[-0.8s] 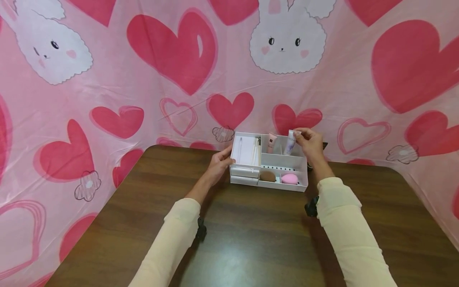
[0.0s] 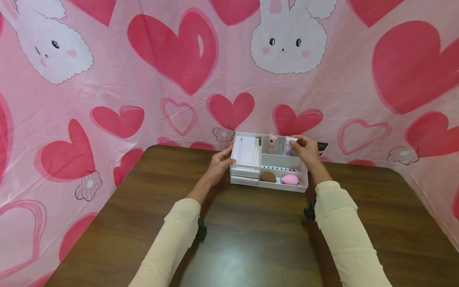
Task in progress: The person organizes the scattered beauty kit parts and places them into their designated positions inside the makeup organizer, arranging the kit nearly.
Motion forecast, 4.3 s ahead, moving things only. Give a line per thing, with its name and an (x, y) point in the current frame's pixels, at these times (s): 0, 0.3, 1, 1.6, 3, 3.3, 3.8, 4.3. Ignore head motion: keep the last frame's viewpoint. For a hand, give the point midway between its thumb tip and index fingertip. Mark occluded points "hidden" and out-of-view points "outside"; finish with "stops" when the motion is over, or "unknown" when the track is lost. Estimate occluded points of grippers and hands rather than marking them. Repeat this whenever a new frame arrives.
black and beige foundation tube: (321, 148) (321, 148) (321, 148) (321, 148) (317, 155) (319, 152) (321, 143) (319, 137)
right hand: (292, 140) (293, 140) (299, 131) (332, 132) (322, 147) (324, 145) (328, 133) (325, 126)

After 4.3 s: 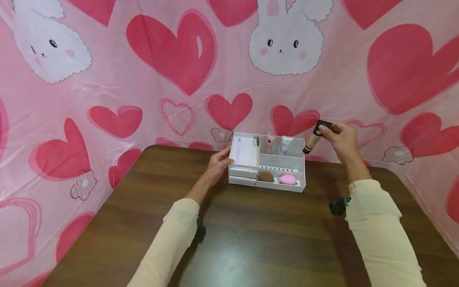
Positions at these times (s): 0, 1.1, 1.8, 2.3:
black and beige foundation tube: (316, 136) (304, 145) (301, 149) (301, 148)
right hand: (322, 126) (308, 137) (304, 143) (304, 143)

